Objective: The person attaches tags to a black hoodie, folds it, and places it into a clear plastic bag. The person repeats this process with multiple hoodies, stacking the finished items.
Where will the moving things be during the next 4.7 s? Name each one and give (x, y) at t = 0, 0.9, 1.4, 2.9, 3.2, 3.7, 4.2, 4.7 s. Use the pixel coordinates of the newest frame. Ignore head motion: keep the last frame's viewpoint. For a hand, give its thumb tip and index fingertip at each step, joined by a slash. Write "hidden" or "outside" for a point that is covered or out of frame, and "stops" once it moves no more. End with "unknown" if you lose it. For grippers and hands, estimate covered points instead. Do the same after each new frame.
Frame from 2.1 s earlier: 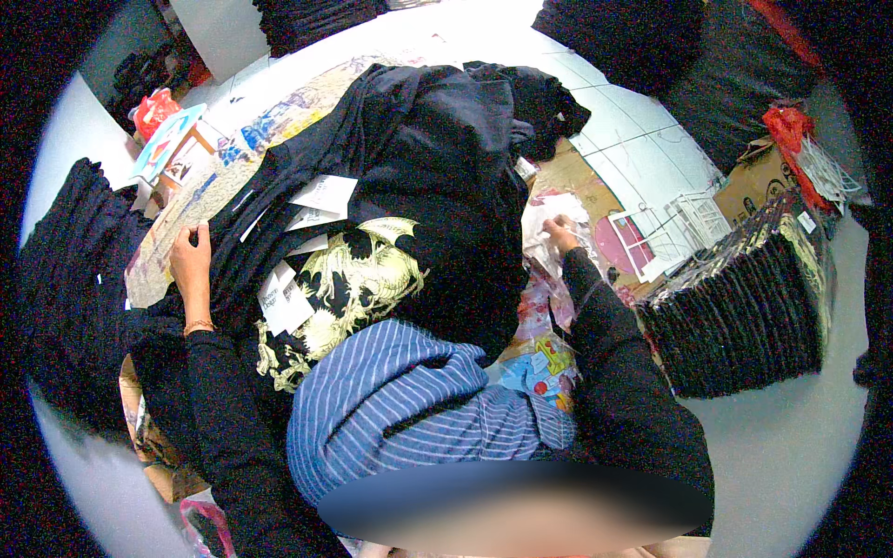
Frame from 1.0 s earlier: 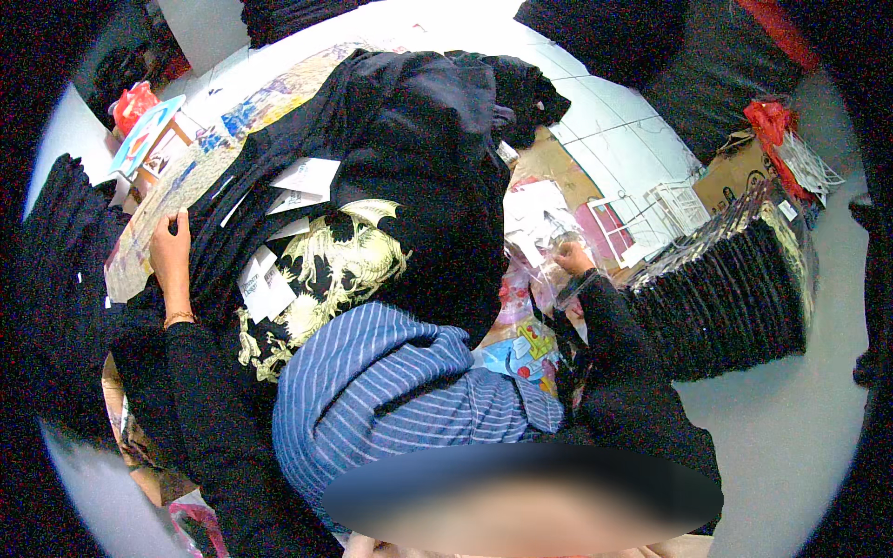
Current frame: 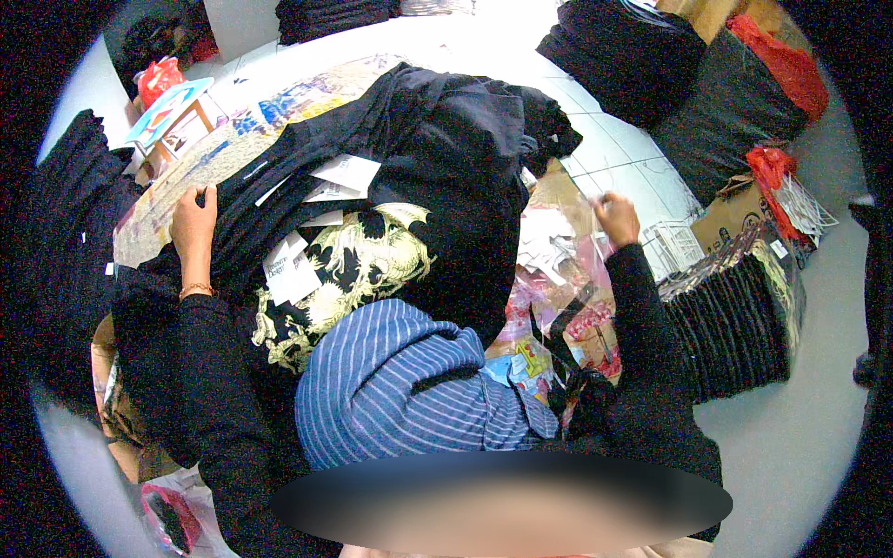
white paper hang tag: hidden (486, 110) (234, 181) (210, 172) (218, 176) (229, 181) (210, 193) (216, 164)
left hand: (210, 186)/(202, 191) (210, 172)/(206, 167) (241, 181)/(233, 161) (210, 181)/(176, 168) (208, 179)/(198, 165) (210, 173)/(210, 165) (190, 189)/(183, 174) (194, 137)/(184, 134)
right hand: (590, 200)/(600, 203) (462, 109)/(474, 102) (209, 142)/(209, 147) (214, 154)/(220, 149) (215, 163)/(222, 152) (218, 165)/(227, 158) (220, 128)/(225, 135) (201, 147)/(203, 136)

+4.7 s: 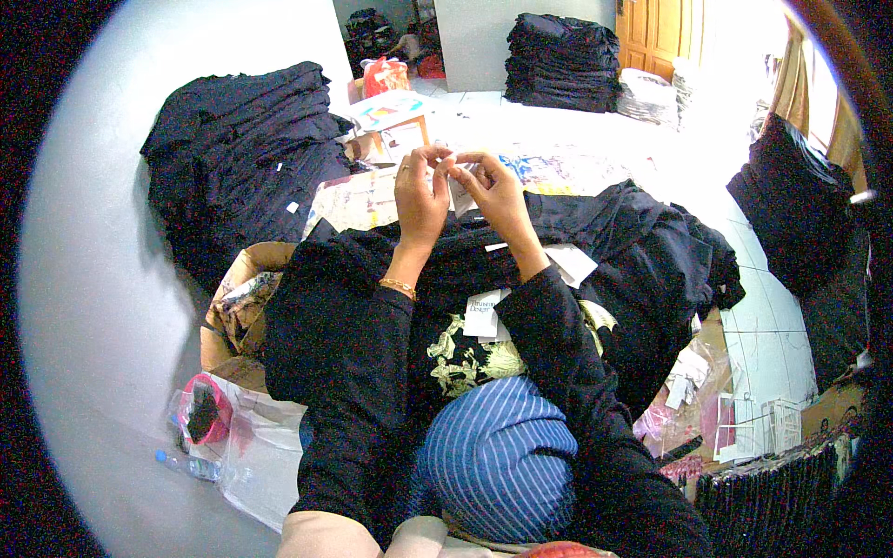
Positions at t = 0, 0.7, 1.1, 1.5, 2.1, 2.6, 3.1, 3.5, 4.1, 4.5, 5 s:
white paper hang tag: (462, 193) (482, 195) (478, 197) (555, 209) (552, 213) hidden hidden hidden (535, 216) hidden hidden
stack of black printed shirts: (472, 290) (472, 290) (472, 290) (472, 290) (472, 290) (472, 290) (472, 290) (472, 290) (472, 290) (451, 303) (427, 322)
left hand: (451, 159)/(442, 151) (483, 205)/(473, 191) (486, 211)/(475, 209) (481, 197)/(475, 203) (481, 199)/(474, 197) (487, 198)/(491, 191) (482, 202)/(471, 182) (479, 204)/(465, 180) (449, 288)/(451, 274) (447, 323)/(455, 306) (514, 377)/(592, 375)
right hand: (454, 171)/(457, 163) (545, 146)/(546, 142) (498, 209)/(507, 205) (496, 217)/(501, 212) (495, 200)/(499, 190) (499, 189)/(503, 189) (491, 194)/(492, 195) (488, 198)/(491, 198) (576, 204)/(586, 197) (615, 246)/(610, 218) (559, 395)/(586, 355)

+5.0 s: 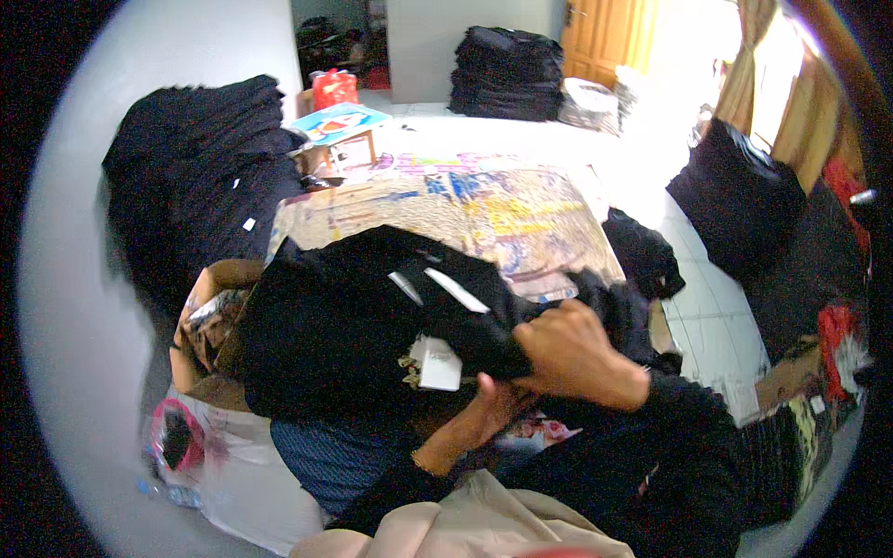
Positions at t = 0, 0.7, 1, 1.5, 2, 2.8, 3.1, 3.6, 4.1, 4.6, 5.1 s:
stack of black printed shirts: (405, 328) (442, 401) (403, 419) (340, 433) (326, 246) (451, 290) (445, 297) (444, 322) stops
black shirt with pale yellow print: hidden hidden hidden hidden hidden (446, 260) (434, 273) (439, 278) (429, 279) (424, 310) (437, 322)
left hand: (481, 369)/(546, 363) (406, 405)/(430, 404) (382, 415)/(394, 410) (457, 334)/(448, 310) (347, 339)/(344, 293) (249, 342)/(268, 329) (310, 353)/(275, 341) (292, 376)/(271, 370) (285, 353)/(268, 350) (285, 407)/(277, 404) (332, 428)/(315, 421)
right hand: (520, 383)/(540, 347) (556, 442)/(561, 373) (551, 392)/(555, 352) (541, 342)/(546, 321) (525, 54)/(525, 2) (601, 341)/(596, 303) (553, 321)/(568, 280) (473, 188)/(483, 166) (479, 167)/(494, 169) (498, 195)/(509, 184) (531, 343)/(528, 304)

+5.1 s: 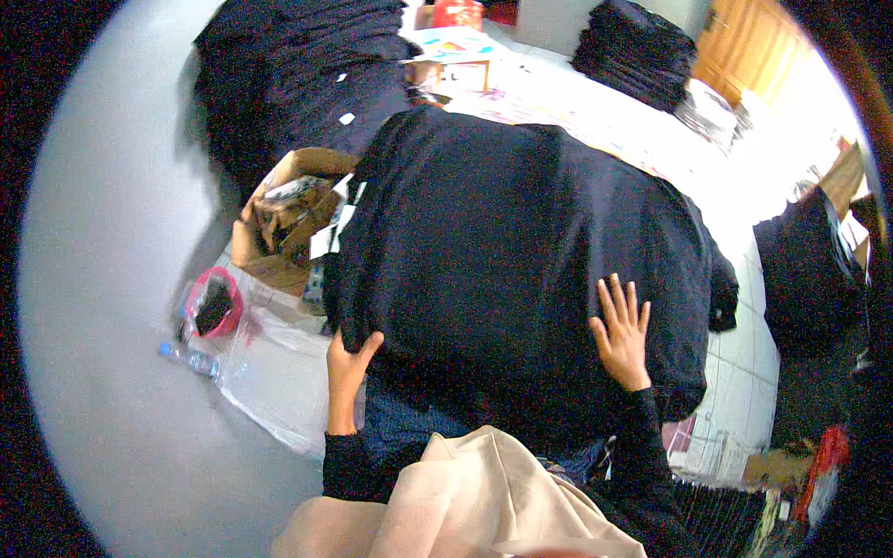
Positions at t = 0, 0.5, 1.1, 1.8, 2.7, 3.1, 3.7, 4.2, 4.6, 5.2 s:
black shirt with pale yellow print: (509, 265) (518, 288) (576, 31) (526, 268) (535, 213) (534, 269) (525, 268) (516, 260) (509, 273) (520, 267)
left hand: (380, 335)/(364, 323) (304, 378)/(314, 352) outside (305, 334)/(326, 299) (331, 173)/(327, 166) (325, 280)/(314, 277) (318, 274)/(319, 294) (324, 285)/(325, 298) (313, 307)/(317, 317) (309, 299)/(314, 300)
right hand: (591, 319)/(602, 283) (579, 398)/(583, 375) (831, 179)/(832, 174) (726, 383)/(719, 385) (717, 310)/(728, 292) (702, 368)/(710, 354) (677, 439)/(658, 441) (507, 195)/(500, 187) (503, 213)/(507, 198) (723, 470)/(584, 487)

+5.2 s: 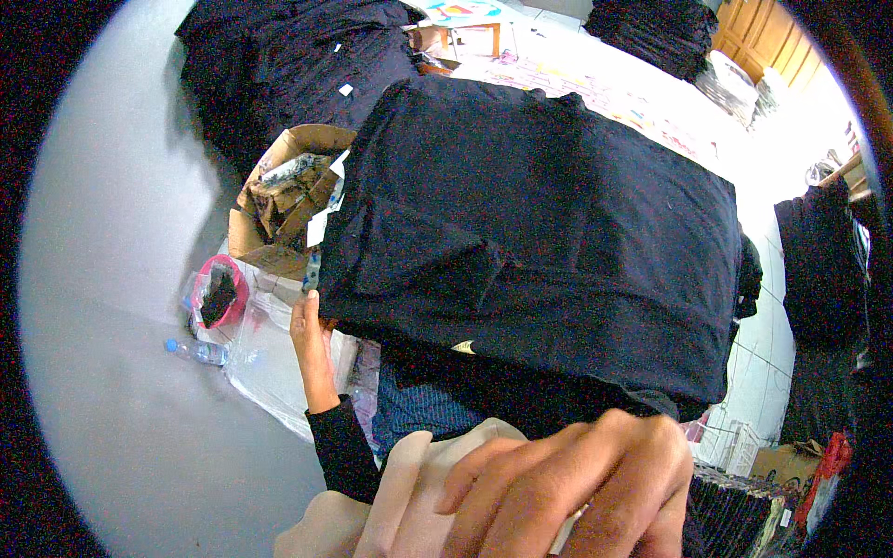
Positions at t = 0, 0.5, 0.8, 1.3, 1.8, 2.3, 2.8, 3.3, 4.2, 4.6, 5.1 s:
black shirt with pale yellow print: (537, 244) (532, 234) (526, 237) (530, 240) (548, 251) (543, 247) (543, 247) (543, 247) (536, 281) (538, 287) (542, 286)
left hand: (310, 290)/(316, 289) (329, 295)/(318, 289) (338, 298)/(287, 284) (333, 284)/(320, 282) (330, 263)/(312, 260) (352, 263)/(340, 280) (350, 248)/(328, 212) (417, 135)/(412, 109) (292, 167)/(315, 114) (350, 163)/(342, 177) (287, 144)/(288, 154)
right hand: outside (535, 314)/(520, 292) (673, 296)/(682, 268) (738, 321)/(743, 313) (731, 355)/(744, 352) (656, 308)/(656, 286) (538, 330)/(533, 288) (688, 209)/(695, 187) (752, 311)/(751, 299) (737, 270)/(734, 255) (752, 265)/(759, 266)

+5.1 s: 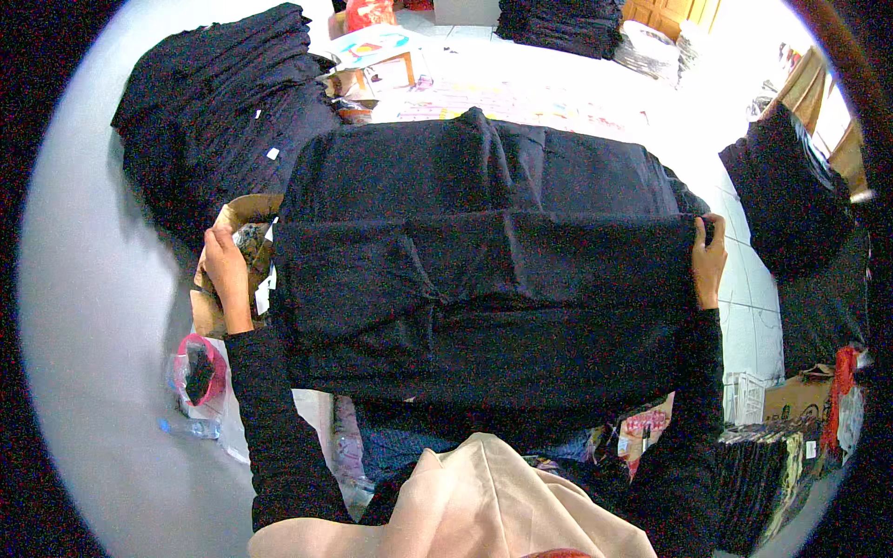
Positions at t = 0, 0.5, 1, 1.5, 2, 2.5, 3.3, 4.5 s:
black thread snips: hidden hidden hidden hidden hidden hidden (743, 390) (647, 281)
left hand: (222, 223)/(227, 231) (277, 221)/(273, 224) (286, 217)/(276, 220) (435, 278)/(433, 257) (397, 282)/(398, 284) (430, 288)/(421, 261) (416, 280)/(414, 281) (334, 269)/(339, 270)
right hand: (697, 221)/(705, 219) (704, 222)/(701, 229) (678, 226)/(683, 227) (770, 341)/(763, 334) (657, 416)/(650, 423) (662, 422)/(657, 429) (739, 393)/(751, 394) (647, 287)/(641, 282)

